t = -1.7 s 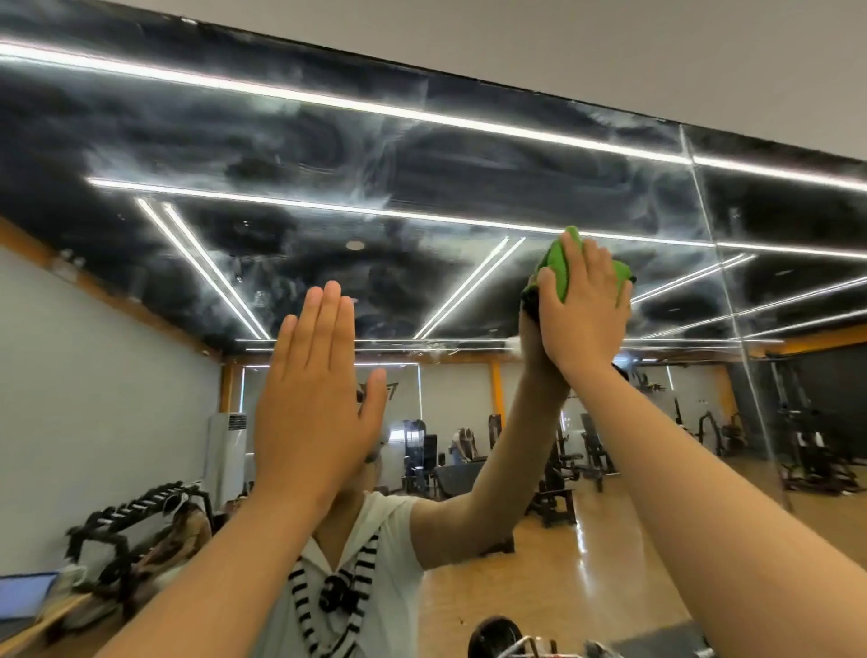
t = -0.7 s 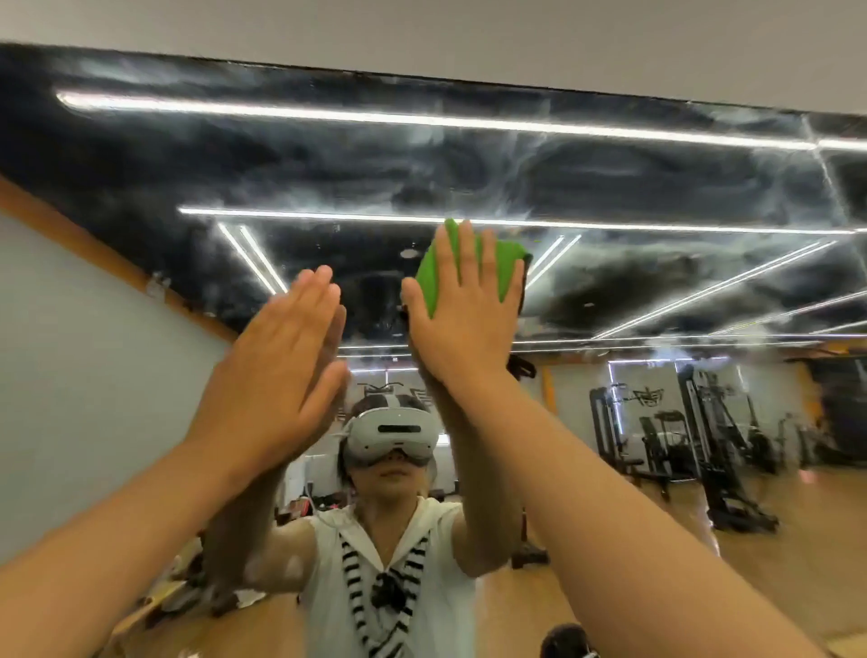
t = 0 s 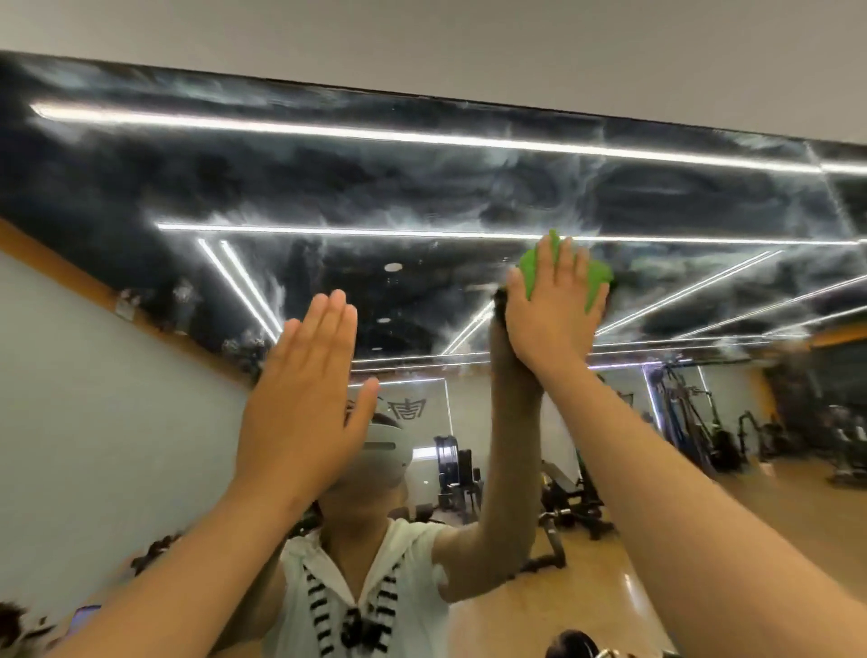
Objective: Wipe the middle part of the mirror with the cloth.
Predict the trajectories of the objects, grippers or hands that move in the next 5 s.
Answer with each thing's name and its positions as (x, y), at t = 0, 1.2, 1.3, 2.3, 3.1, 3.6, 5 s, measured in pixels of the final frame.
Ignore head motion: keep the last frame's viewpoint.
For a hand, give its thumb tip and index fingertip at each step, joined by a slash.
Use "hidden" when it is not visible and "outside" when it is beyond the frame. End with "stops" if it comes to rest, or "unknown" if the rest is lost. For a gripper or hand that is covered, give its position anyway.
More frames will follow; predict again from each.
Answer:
green cleaning cloth: (558, 278) (521, 294) (529, 290) (335, 307) (309, 286) (308, 277) outside
left hand: (374, 379)/(347, 307) (376, 373)/(347, 301) (376, 374)/(349, 301) (91, 400)/(79, 311) (92, 399)/(77, 312) (98, 404)/(86, 316) outside
right hand: (521, 270)/(555, 233) (488, 314)/(480, 263) (492, 298)/(498, 245) (291, 320)/(318, 258) (266, 293)/(301, 237) (263, 289)/(283, 231) outside

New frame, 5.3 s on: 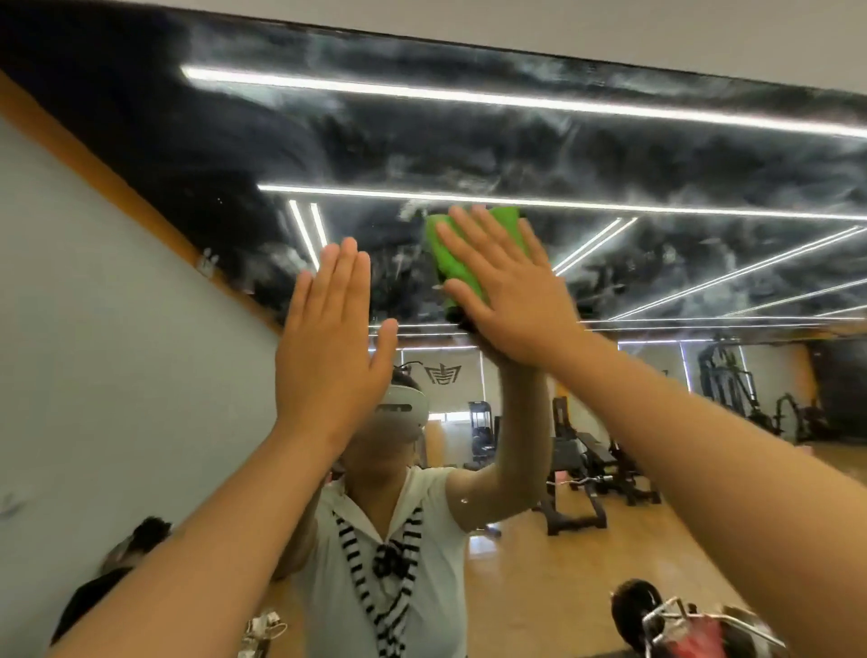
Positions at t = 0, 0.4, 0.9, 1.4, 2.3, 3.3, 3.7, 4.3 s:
green cleaning cloth: (477, 258) (427, 236) (439, 261) (447, 272) (496, 293) (172, 240) (264, 230) (369, 228)
left hand: (389, 314)/(356, 245) (389, 310)/(354, 243) (392, 316)/(359, 248) (402, 323)/(359, 251) (409, 328)/(363, 249) (56, 338)/(34, 250) (58, 340)/(41, 253) (63, 342)/(45, 258)
right hand: (454, 276)/(446, 220) (374, 251)/(388, 194) (388, 279)/(400, 221) (399, 294)/(410, 234) (451, 310)/(466, 250) (100, 242)/(141, 176) (214, 248)/(236, 187) (321, 221)/(370, 175)

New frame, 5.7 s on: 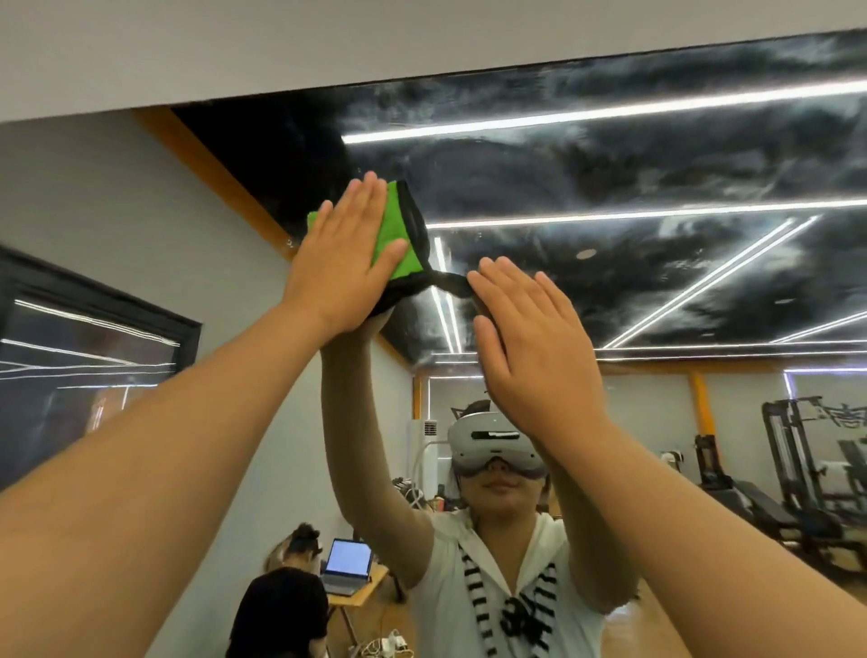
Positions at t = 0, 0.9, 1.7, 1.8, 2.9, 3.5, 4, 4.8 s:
green cleaning cloth: (368, 233) (408, 356) (327, 266) (306, 256) (298, 266) (296, 283) (288, 283) (228, 272)
left hand: (397, 238)/(375, 182) (460, 395)/(429, 302) (362, 284)/(348, 222) (337, 264)/(309, 210) (348, 288)/(329, 223) (345, 301)/(321, 236) (339, 305)/(328, 236) (272, 295)/(267, 222)
right hand: (480, 311)/(476, 268) (483, 316)/(478, 271) (479, 317)/(476, 267) (478, 315)/(475, 266) (480, 317)/(475, 268) (483, 321)/(476, 272) (332, 292)/(341, 268) (302, 282)/(328, 257)

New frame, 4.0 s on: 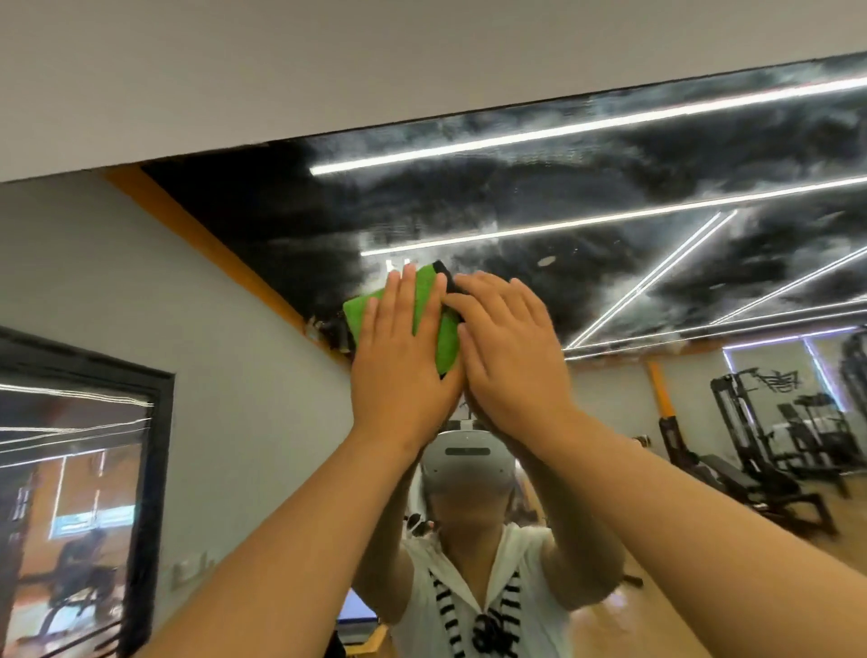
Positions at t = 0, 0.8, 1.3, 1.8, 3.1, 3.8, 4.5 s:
green cleaning cloth: (404, 319) (343, 314) (302, 271) (304, 319) (267, 303) (353, 308) (289, 323)
left hand: (465, 334)/(433, 268) (398, 332)/(374, 261) (353, 287)/(325, 219) (363, 337)/(333, 262) (321, 317)/(300, 259) (410, 317)/(388, 255) (330, 336)/(321, 277)
right hand: (463, 322)/(451, 298) (427, 316)/(430, 289) (427, 321)/(433, 289) (428, 321)/(433, 291) (427, 320)/(433, 287) (424, 320)/(433, 290) (423, 337)/(434, 294)

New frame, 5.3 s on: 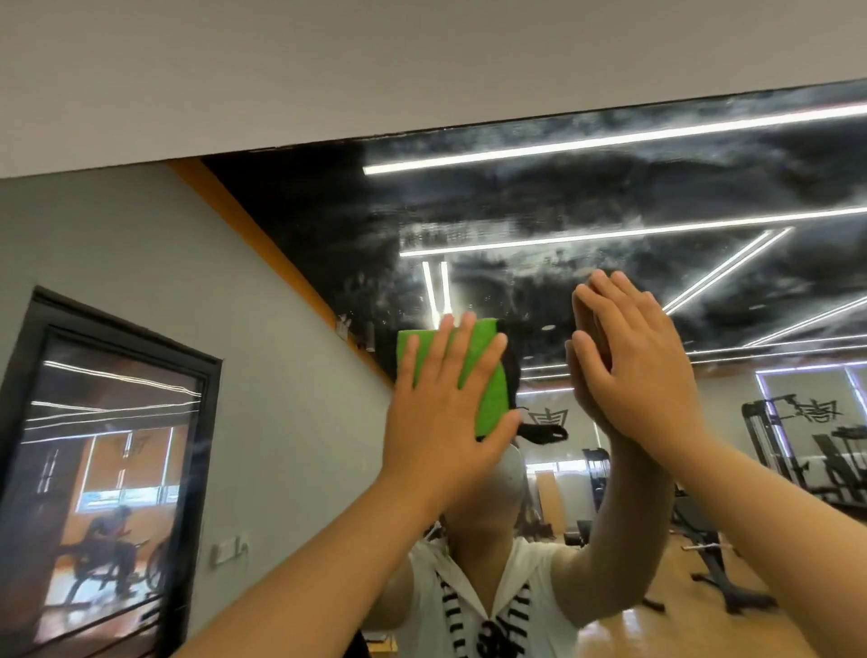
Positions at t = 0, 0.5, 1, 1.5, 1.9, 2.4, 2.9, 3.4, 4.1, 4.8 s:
green cleaning cloth: (457, 380) (354, 295) (490, 350) (373, 261) (427, 367) (422, 331) (299, 351) (288, 353) (268, 279) (251, 436)
left hand: (516, 406)/(497, 331) (406, 308)/(377, 251) (538, 385)/(534, 314) (432, 267)/(396, 217) (462, 407)/(466, 335) (480, 354)/(454, 285) (343, 371)/(330, 308) (338, 375)/(325, 305) (318, 292)/(300, 231) (305, 458)/(294, 381)
right hand: (577, 328)/(584, 282) (579, 328)/(583, 281) (587, 325)/(585, 281) (582, 327)/(581, 282) (584, 328)/(585, 283) (583, 327)/(583, 282) (581, 328)/(583, 284) (349, 344)/(368, 294) (351, 348)/(368, 301) (356, 353)/(374, 305)

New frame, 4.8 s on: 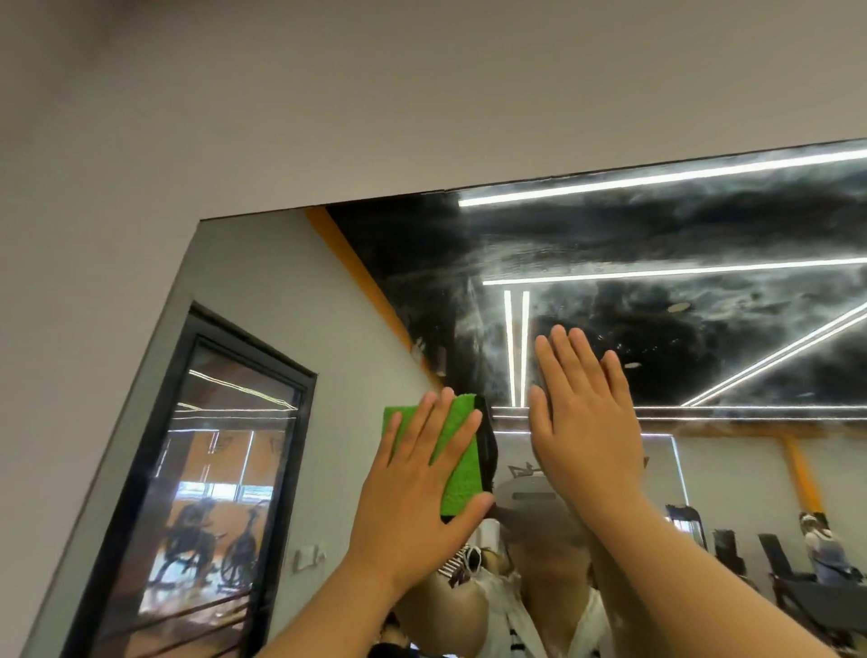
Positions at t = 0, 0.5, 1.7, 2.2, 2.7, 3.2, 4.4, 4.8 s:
green cleaning cloth: (438, 456) (423, 411) (378, 359) (312, 395) (291, 380) (369, 341) (299, 386) (301, 386)
left hand: (491, 484)/(473, 406) (457, 450)/(464, 378) (418, 377)/(408, 313) (344, 422)/(350, 358) (323, 401)/(325, 339) (408, 353)/(395, 297) (326, 413)/(341, 347) (299, 389)/(281, 321)
right hand: (536, 384)/(548, 338) (535, 386)/(544, 337) (528, 382)/(540, 331) (533, 386)/(541, 335) (526, 372)/(536, 338) (399, 405)/(421, 365) (402, 398)/(422, 362) (267, 392)/(284, 355)

